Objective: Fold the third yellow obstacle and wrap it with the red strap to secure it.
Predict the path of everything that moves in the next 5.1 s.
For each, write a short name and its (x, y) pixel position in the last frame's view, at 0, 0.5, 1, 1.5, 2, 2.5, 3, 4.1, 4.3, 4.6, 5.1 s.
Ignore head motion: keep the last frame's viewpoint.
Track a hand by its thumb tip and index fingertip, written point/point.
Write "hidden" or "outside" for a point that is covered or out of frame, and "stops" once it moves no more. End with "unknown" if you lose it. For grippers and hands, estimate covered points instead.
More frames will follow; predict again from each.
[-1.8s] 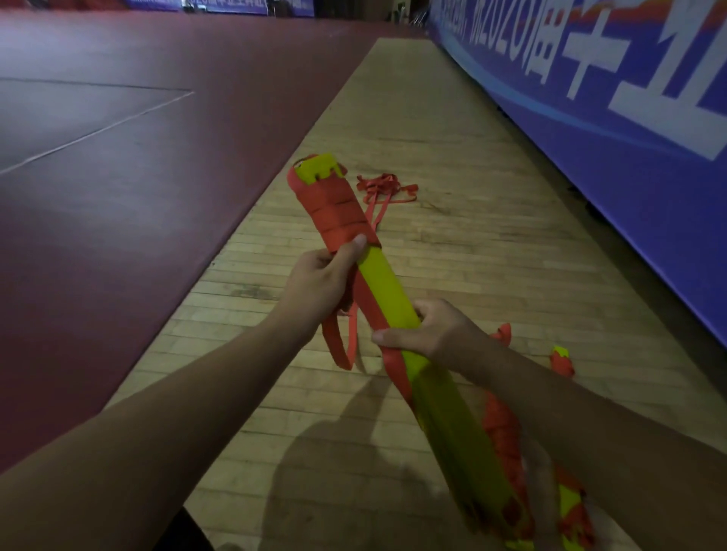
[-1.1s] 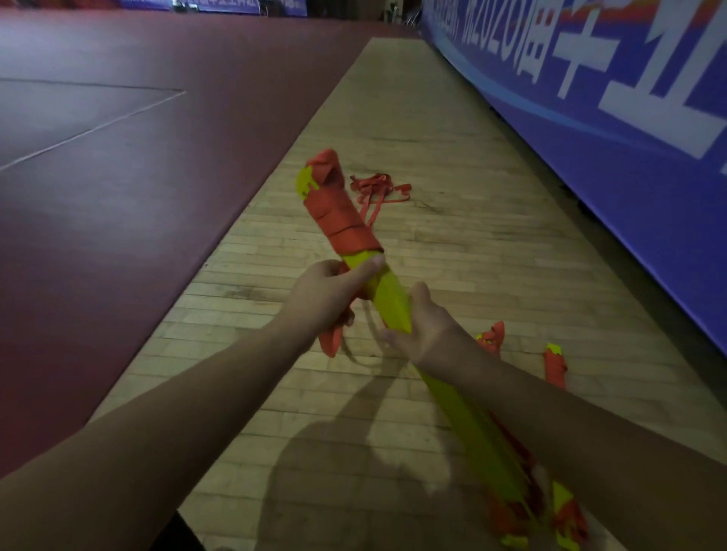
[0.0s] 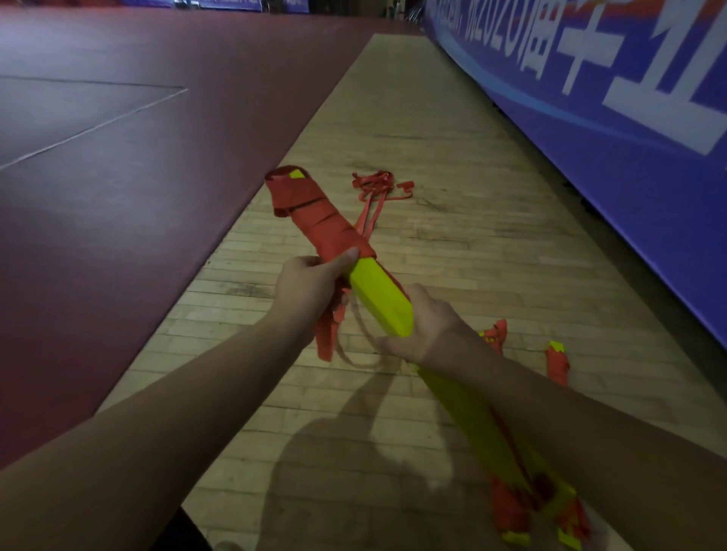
folded yellow slat obstacle: (400, 324) (393, 313) (394, 320) (425, 322) (408, 316) (395, 286) (382, 282) (398, 306) (410, 301) (404, 318) (397, 300)
long red strap: (341, 278) (335, 269) (339, 271) (346, 276) (356, 276) (352, 257) (344, 269) (338, 263) (355, 269) (352, 265) (345, 260)
left hand: (355, 249)/(346, 277) (347, 232)/(348, 256) (353, 240)/(355, 262) (360, 244)/(358, 275) (377, 250)/(372, 264) (376, 256)/(367, 264) (366, 236)/(370, 252) (353, 218)/(365, 253) (367, 246)/(361, 277) (370, 252)/(355, 280) (360, 230)/(362, 245)
right hand: (372, 339)/(391, 295) (377, 327)/(387, 302) (372, 302)/(368, 311) (382, 313)/(396, 302) (373, 337)/(379, 300) (384, 293)/(385, 280) (369, 319)/(373, 291) (381, 306)/(383, 314) (385, 305)/(403, 294) (372, 322)/(394, 290) (383, 320)/(387, 298)

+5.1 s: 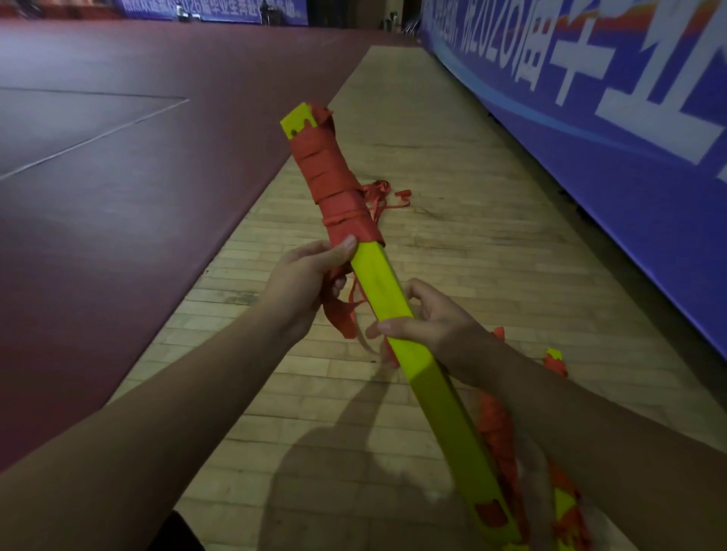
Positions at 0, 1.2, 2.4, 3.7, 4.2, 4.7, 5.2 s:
folded yellow slat obstacle: (392, 310) (386, 294) (407, 300) (399, 262) (413, 244) (407, 250) (428, 249)
long red strap: (341, 270) (347, 263) (364, 271) (372, 254) (394, 246) (383, 254) (396, 249)
left hand: (356, 242)/(357, 256) (361, 259)/(360, 274) (379, 258)/(366, 283) (388, 249)/(392, 246) (424, 241)/(416, 255) (401, 224)/(410, 250) (419, 251)/(405, 269)
right hand: (378, 330)/(382, 308) (372, 320)/(385, 309) (384, 311)/(408, 293) (398, 314)/(399, 301) (395, 298)/(431, 276) (414, 299)/(404, 281) (407, 292)/(428, 282)

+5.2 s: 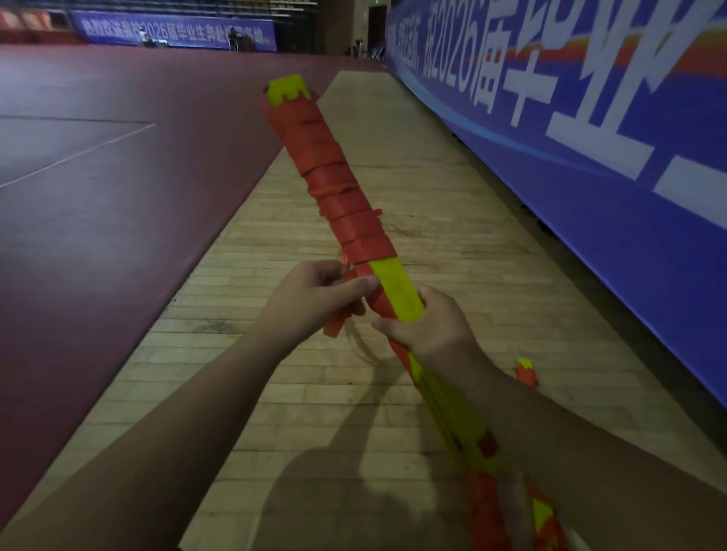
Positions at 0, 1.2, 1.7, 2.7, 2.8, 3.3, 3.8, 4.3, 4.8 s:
folded yellow slat obstacle: (386, 276) (360, 268) (352, 256) (356, 289) (359, 292) (373, 267) (338, 264) (355, 248) (341, 265)
long red strap: (354, 278) (328, 286) (333, 288) (336, 296) (331, 298) (335, 300) (325, 299) (326, 290) (331, 300)
left hand: (376, 279)/(364, 297) (343, 250)/(353, 284) (350, 257)/(363, 270) (353, 264)/(351, 293) (343, 266)/(342, 291) (355, 269)/(357, 297) (353, 269)/(354, 283) (345, 258)/(355, 279) (354, 272)/(355, 295)
right hand: (368, 318)/(389, 307) (373, 319)/(365, 310) (367, 318)/(367, 305) (362, 334)/(378, 308) (359, 337)/(376, 308) (369, 333)/(388, 310) (353, 336)/(377, 310) (375, 317)/(360, 304) (359, 317)/(371, 296)

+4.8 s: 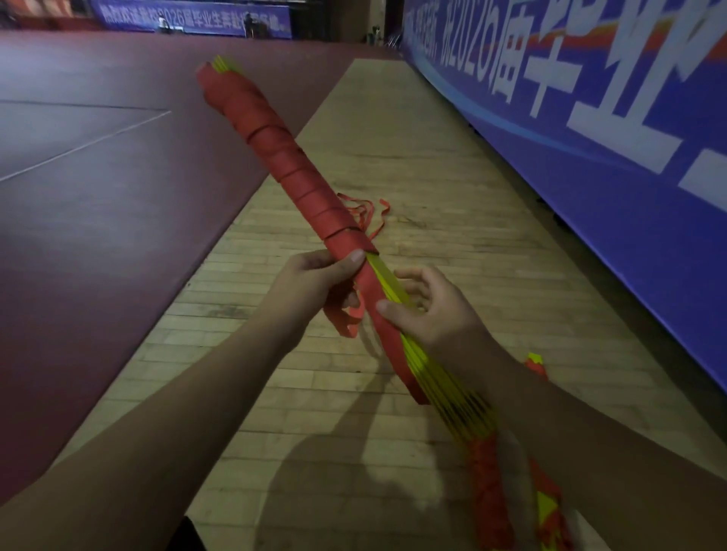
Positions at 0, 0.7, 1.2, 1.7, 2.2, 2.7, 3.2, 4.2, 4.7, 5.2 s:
folded yellow slat obstacle: (354, 250) (375, 253) (336, 237) (349, 228) (357, 221) (332, 219) (353, 222) (349, 216) (333, 211) (345, 212)
long red strap: (344, 284) (362, 277) (328, 280) (340, 280) (340, 281) (343, 279) (341, 281) (338, 280) (349, 278) (343, 277)
left hand: (367, 256)/(368, 280) (400, 267)/(385, 292) (351, 223)/(361, 258) (361, 252)/(357, 270) (351, 241)/(368, 263) (362, 245)/(365, 263) (362, 238)/(361, 278) (351, 239)/(360, 266) (360, 247)/(357, 268) (348, 220)/(365, 270)
right hand: (371, 301)/(384, 282) (377, 324)/(411, 299) (358, 337)/(351, 321) (358, 325)/(389, 300) (381, 307)/(369, 304) (370, 313)/(382, 281) (364, 324)/(393, 313) (368, 315)/(373, 304) (383, 290)/(385, 300) (368, 313)/(384, 312)

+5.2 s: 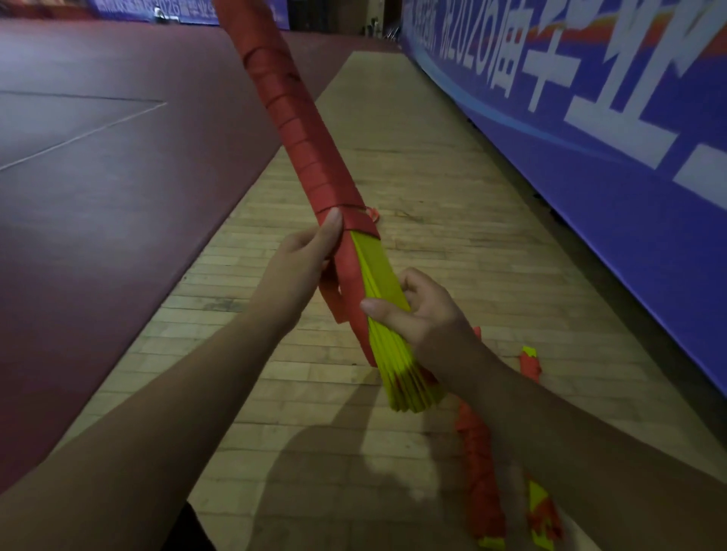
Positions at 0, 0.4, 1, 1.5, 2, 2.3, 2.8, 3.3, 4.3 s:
folded yellow slat obstacle: (338, 202) (356, 203) (334, 213) (371, 200) (323, 208) (340, 202) (343, 197) (344, 199) (426, 253)
long red strap: (336, 267) (350, 252) (322, 281) (351, 257) (334, 285) (335, 276) (328, 273) (340, 285) (373, 333)
left hand: (342, 210)/(359, 260) (395, 245)/(374, 251) (343, 285)/(359, 261) (382, 266)/(375, 278) (360, 265)/(360, 273) (358, 241)/(366, 261) (355, 243)/(356, 248) (367, 252)/(373, 267) (404, 343)/(383, 362)
right hand: (361, 303)/(377, 302) (379, 303)/(405, 290) (359, 336)/(345, 308) (378, 296)/(402, 273) (365, 305)/(363, 287) (357, 305)/(370, 292) (364, 292)/(377, 276) (362, 302)/(391, 284) (413, 268)/(410, 252)

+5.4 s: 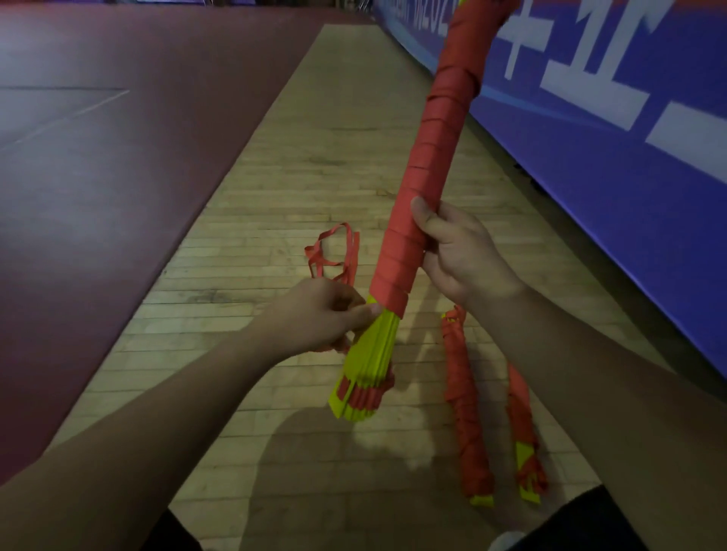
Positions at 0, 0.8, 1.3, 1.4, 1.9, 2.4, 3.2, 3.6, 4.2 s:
folded yellow slat obstacle: (416, 207) (398, 220) (407, 202) (407, 199) (397, 216) (415, 201) (408, 204) (423, 199) (378, 228)
long red strap: (352, 298) (353, 308) (354, 308) (354, 307) (352, 318) (364, 314) (355, 333) (361, 311) (348, 340)
left hand: (381, 307)/(360, 329) (397, 314)/(383, 337) (388, 315)/(354, 340) (406, 326)/(369, 335) (377, 307)/(382, 327) (411, 326)/(365, 333) (367, 346)/(352, 363) (410, 341)/(372, 326) (382, 354)/(395, 350)
right hand: (410, 205)/(400, 202) (412, 196)/(378, 201) (407, 207)/(396, 196) (400, 208)/(403, 192) (402, 207)/(388, 200) (393, 216)/(417, 200) (398, 227)/(391, 202) (392, 219)/(423, 214) (387, 236)/(366, 228)

